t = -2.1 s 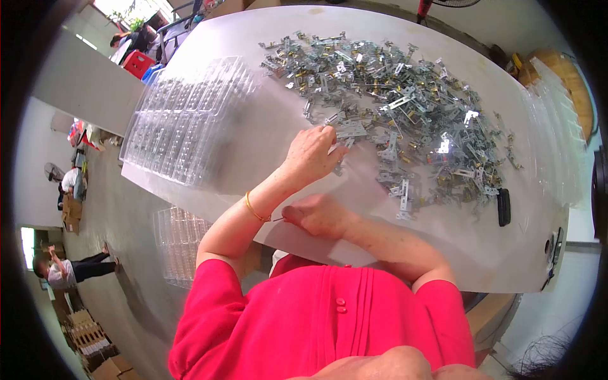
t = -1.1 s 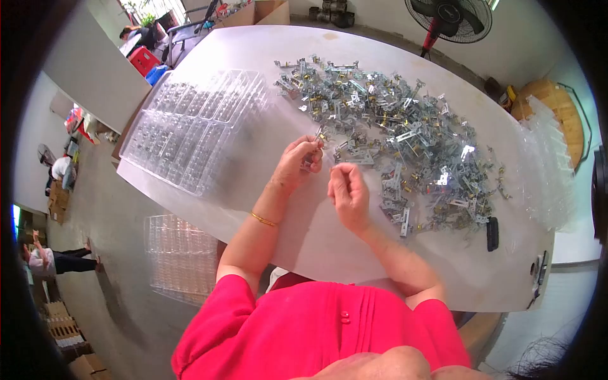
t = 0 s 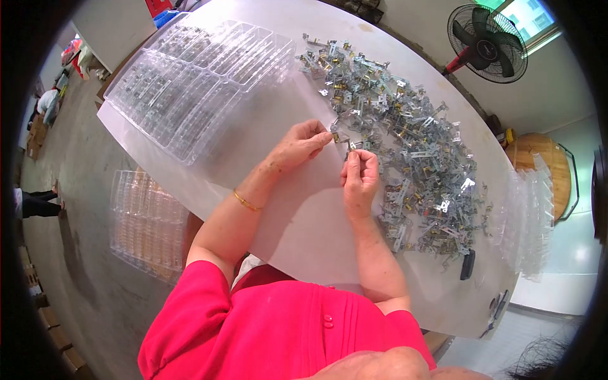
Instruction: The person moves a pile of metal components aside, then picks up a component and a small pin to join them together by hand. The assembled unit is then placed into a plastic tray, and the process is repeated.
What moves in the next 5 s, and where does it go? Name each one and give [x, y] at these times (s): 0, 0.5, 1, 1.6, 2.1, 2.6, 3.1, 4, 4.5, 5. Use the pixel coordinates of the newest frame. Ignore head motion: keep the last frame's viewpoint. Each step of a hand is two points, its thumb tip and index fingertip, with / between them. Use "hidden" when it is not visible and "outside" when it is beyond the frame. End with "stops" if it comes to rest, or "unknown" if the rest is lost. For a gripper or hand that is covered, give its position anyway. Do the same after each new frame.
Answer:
metal bracket component with brass part: [337, 139] [336, 138] [338, 139] [338, 150] [339, 160] [333, 137] [332, 139] [333, 148] [334, 159] [331, 161]
small pin tool with red handle: [350, 148] [349, 148] [348, 149] [349, 150] [352, 153] [347, 149] [345, 151] [341, 156] [341, 167] [340, 166]
left hand: [330, 134]/[325, 141] [331, 136]/[326, 142] [333, 136]/[326, 142] [335, 148]/[327, 149] [335, 157]/[329, 159] [328, 132]/[324, 141] [328, 136]/[321, 142] [326, 147]/[318, 151] [325, 160]/[316, 161] [325, 156]/[316, 159]
right hand: [352, 154]/[352, 156] [353, 155]/[352, 157] [352, 154]/[354, 153] [349, 154]/[348, 153] [355, 157]/[353, 160] [346, 155]/[346, 160] [343, 156]/[342, 158] [341, 156]/[336, 147] [346, 157]/[339, 155] [347, 162]/[345, 157]

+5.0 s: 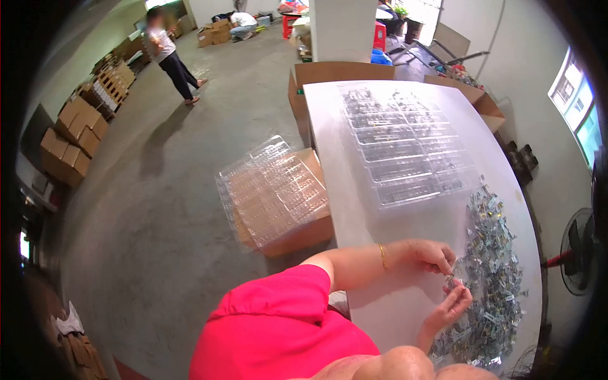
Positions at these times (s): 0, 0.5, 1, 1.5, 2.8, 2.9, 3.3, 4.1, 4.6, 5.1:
metal bracket component with brass part: [449, 281] [454, 278] [461, 263] [459, 270] [458, 270] [459, 267] [459, 270] [453, 278] [448, 285] [453, 289]
small pin tool with red handle: [452, 288] [455, 291] [458, 287] [462, 280] [465, 284] [462, 281] [459, 280] [453, 285] [450, 289] [456, 289]
left hand: [449, 276]/[442, 273] [463, 249]/[462, 274] [460, 260]/[464, 265] [460, 270]/[455, 275] [458, 271]/[453, 276] [459, 268]/[454, 273] [459, 270]/[454, 275] [449, 279]/[445, 281] [443, 287]/[438, 286] [442, 296]/[439, 296]

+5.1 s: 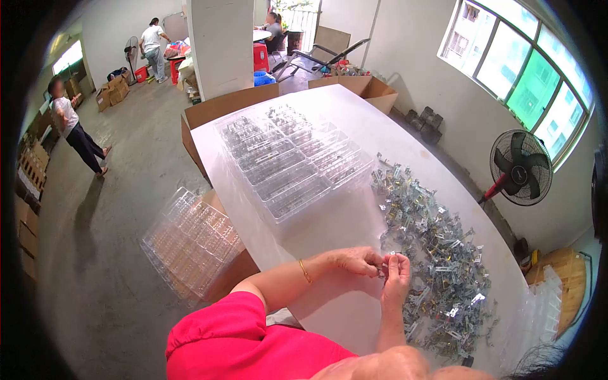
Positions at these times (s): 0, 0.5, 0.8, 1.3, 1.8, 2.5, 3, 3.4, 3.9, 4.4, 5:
metal bracket component with brass part: [385, 263] [386, 257] [384, 256] [383, 258] [392, 260] [386, 262] [383, 261] [378, 262] [494, 226] [390, 246] [366, 262]
small pin tool with red handle: [388, 262] [394, 259] [385, 264] [388, 265] [396, 263] [388, 268] [389, 268] [384, 269] [491, 242] [396, 256] [375, 272]
left hand: [376, 274]/[375, 275] [377, 258]/[376, 258] [380, 258]/[377, 255] [383, 263]/[381, 258] [389, 261]/[387, 259] [311, 306]/[319, 307] [239, 330]/[239, 334] [243, 324]/[244, 330] [231, 343]/[230, 350] [230, 302]/[233, 310] [342, 296]/[335, 294]
right hand: [395, 258]/[392, 257] [398, 257]/[396, 255] [388, 257]/[385, 257] [392, 260]/[389, 261] [397, 261]/[395, 261] [398, 260]/[397, 261] [400, 262]/[398, 261] [398, 262]/[396, 261] [509, 246]/[505, 238] [408, 248]/[408, 249] [389, 260]/[384, 260]

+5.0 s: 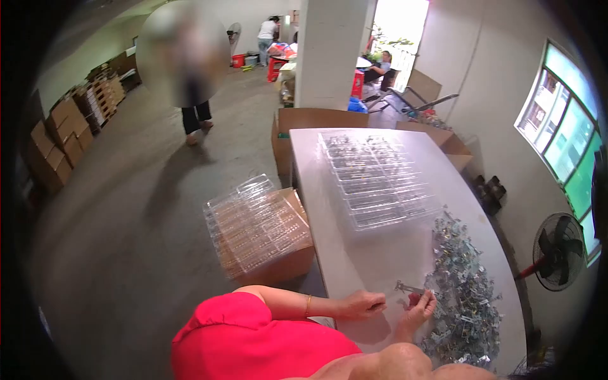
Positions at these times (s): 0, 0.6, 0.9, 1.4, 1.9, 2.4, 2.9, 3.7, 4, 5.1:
metal bracket component with brass part: [411, 289] [402, 291] [398, 297] [392, 296] [392, 284] [391, 278] [391, 280] [395, 279] [393, 280] [400, 288]
small pin tool with red handle: [415, 299] [411, 299] [408, 296] [405, 293] [412, 281] [397, 281] [392, 285] [396, 284] [390, 287] [418, 286]
left hand: [384, 309]/[379, 306] [385, 300]/[380, 301] [382, 287]/[381, 293] [398, 283]/[393, 293] [395, 276]/[399, 280] [392, 273]/[396, 272] [391, 274]/[394, 275] [391, 277]/[394, 277] [391, 275]/[393, 276] [396, 293]/[398, 280]
right hand: [430, 292]/[426, 291] [424, 290]/[421, 290] [419, 290]/[417, 289] [410, 289]/[410, 290] [415, 287]/[414, 283] [399, 288]/[402, 284] [394, 290]/[395, 288] [398, 288]/[398, 288] [393, 291]/[393, 291] [420, 289]/[417, 288]

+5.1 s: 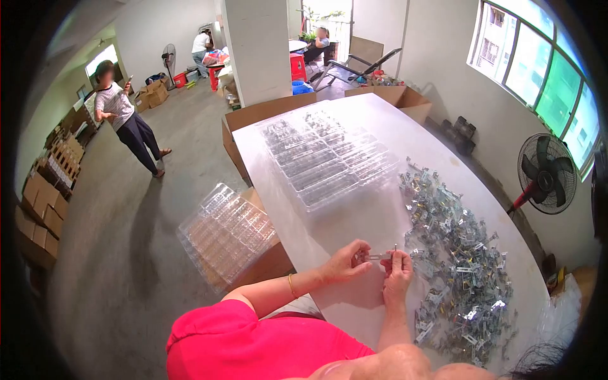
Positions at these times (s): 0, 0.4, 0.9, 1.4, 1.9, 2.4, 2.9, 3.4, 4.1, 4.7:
metal bracket component with brass part: [374, 257] [375, 256] [374, 255] [373, 253] [369, 256] [361, 254] [335, 142] [345, 132] hidden hidden
small pin tool with red handle: [394, 251] [394, 249] [389, 251] [393, 249] [391, 250] [402, 249] [402, 247] [402, 247] [400, 246] [366, 266]
left hand: [370, 265]/[369, 251] [364, 264]/[367, 254] [366, 261]/[366, 253] [364, 256]/[362, 252] [365, 259]/[362, 252] [358, 255]/[357, 250] [330, 144]/[327, 146] [344, 134]/[339, 133] [380, 156]/[376, 152] [418, 188]/[413, 189]
right hand: [398, 253]/[394, 253] [397, 253]/[393, 253] [394, 253]/[389, 253] [396, 253]/[392, 253] [395, 253]/[391, 253] [404, 253]/[400, 253] [404, 251]/[401, 251] [404, 250]/[401, 250] [402, 249]/[397, 249] [371, 266]/[365, 268]

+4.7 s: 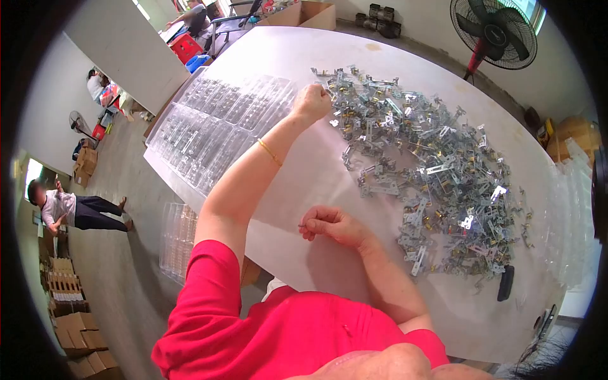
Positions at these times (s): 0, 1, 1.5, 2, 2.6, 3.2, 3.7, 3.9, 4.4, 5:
small pin tool with red handle: [303, 227] [299, 237] [316, 221] [336, 177] [331, 182] [330, 184] [328, 184] [327, 184] [334, 190] [337, 184]
metal bracket component with brass part: hidden hidden [333, 132] [314, 175] [317, 178] [316, 178] [322, 187] [320, 189] [321, 198] [305, 183]
left hand: [330, 99]/[326, 102] [338, 93]/[330, 92] [328, 139]/[331, 146] [312, 166]/[318, 177] [312, 175]/[315, 185] [311, 177]/[312, 186] [317, 189]/[318, 192] [317, 191]/[317, 193] [318, 202]/[315, 201] [305, 176]/[309, 187]
right hand: [308, 224]/[304, 229] [304, 235]/[301, 240] [327, 214]/[319, 221] [342, 183]/[335, 187] [335, 185]/[331, 189] [332, 187]/[334, 184] [328, 188]/[328, 185] [327, 189]/[327, 189] [332, 193]/[335, 199] [336, 190]/[336, 194]

